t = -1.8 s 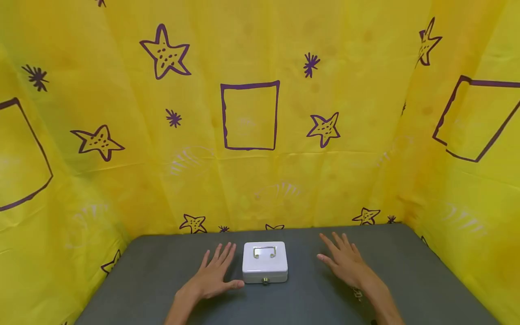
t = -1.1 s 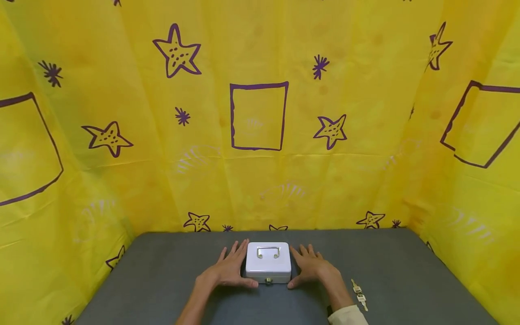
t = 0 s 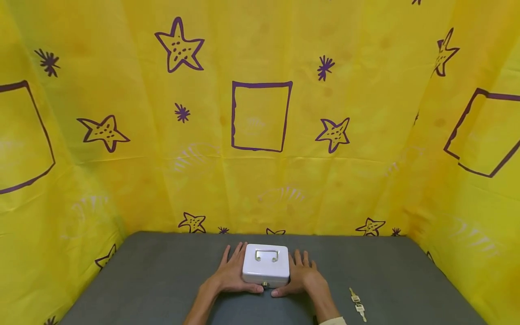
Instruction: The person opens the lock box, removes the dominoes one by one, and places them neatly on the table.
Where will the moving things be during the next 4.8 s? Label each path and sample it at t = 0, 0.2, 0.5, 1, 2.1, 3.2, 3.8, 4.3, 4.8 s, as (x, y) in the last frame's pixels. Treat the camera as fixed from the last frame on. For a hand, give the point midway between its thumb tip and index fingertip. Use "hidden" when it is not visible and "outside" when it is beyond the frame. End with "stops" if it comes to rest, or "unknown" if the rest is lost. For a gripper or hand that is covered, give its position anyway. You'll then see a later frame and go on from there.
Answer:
right hand: (277, 275) (277, 274) (276, 273) (278, 274) (281, 269) (281, 279) (305, 272) (346, 289) (359, 300)

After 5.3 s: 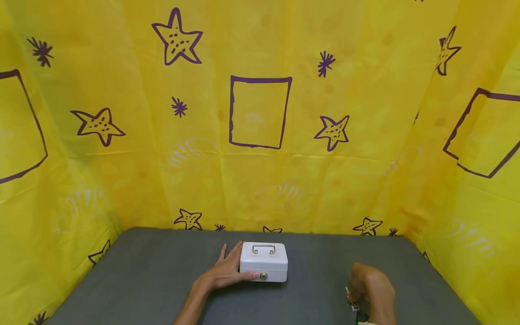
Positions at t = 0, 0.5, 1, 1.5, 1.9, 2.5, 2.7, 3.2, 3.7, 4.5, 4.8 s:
bunch of small keys: (352, 301) (350, 300) (343, 295) (325, 283) (301, 285) (267, 289) (267, 289) (264, 288) stops
right hand: (351, 299) (350, 300) (348, 297) (332, 288) (308, 289) (269, 297) (269, 296) (263, 293) (261, 282) stops

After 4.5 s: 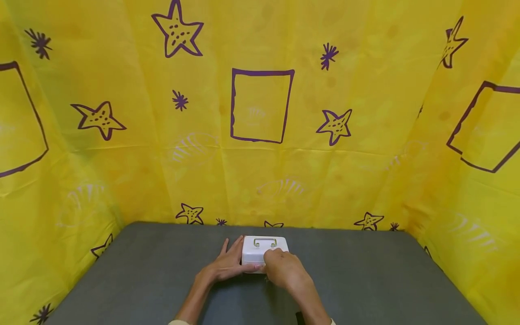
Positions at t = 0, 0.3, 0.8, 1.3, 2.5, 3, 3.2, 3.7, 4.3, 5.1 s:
bunch of small keys: (266, 278) (266, 279) (265, 273) (265, 271) (266, 274) (263, 290) stops
right hand: (261, 274) (262, 277) (264, 283) (264, 276) (268, 279) (282, 265) (288, 261) (282, 265) (279, 270) (276, 268)

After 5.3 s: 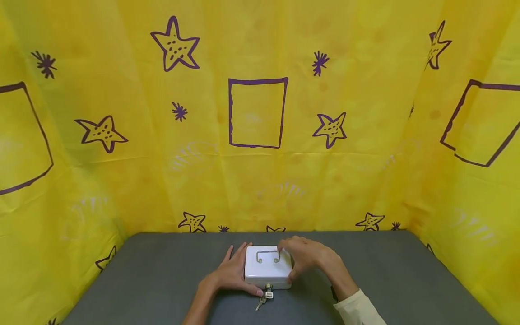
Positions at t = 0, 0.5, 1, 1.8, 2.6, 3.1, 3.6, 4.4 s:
right hand: (282, 270) (278, 261) (282, 243) (283, 230) (281, 232) (282, 237) (279, 257) (275, 266)

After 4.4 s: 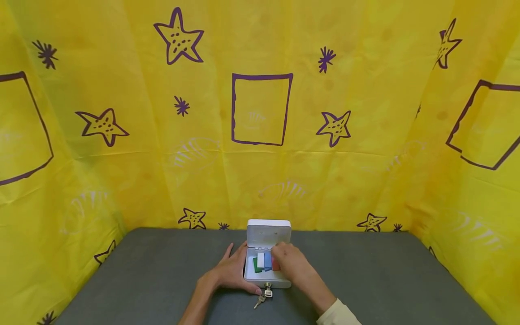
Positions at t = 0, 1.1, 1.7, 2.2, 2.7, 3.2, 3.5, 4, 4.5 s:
orange domino: hidden hidden (270, 260) (288, 250) (322, 257) (328, 269) stops
right hand: (274, 265) (271, 268) (265, 263) (284, 249) (320, 257) (327, 268) (327, 270) (324, 276) (302, 252)

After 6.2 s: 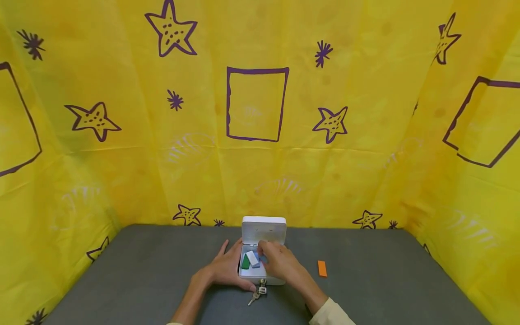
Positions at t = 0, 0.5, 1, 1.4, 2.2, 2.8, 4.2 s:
light blue domino: (263, 258) (263, 255) (276, 246) (300, 245) (333, 264) (329, 269) (327, 268)
right hand: (258, 263) (257, 258) (276, 251) (297, 244) (331, 264) (328, 267) (323, 273)

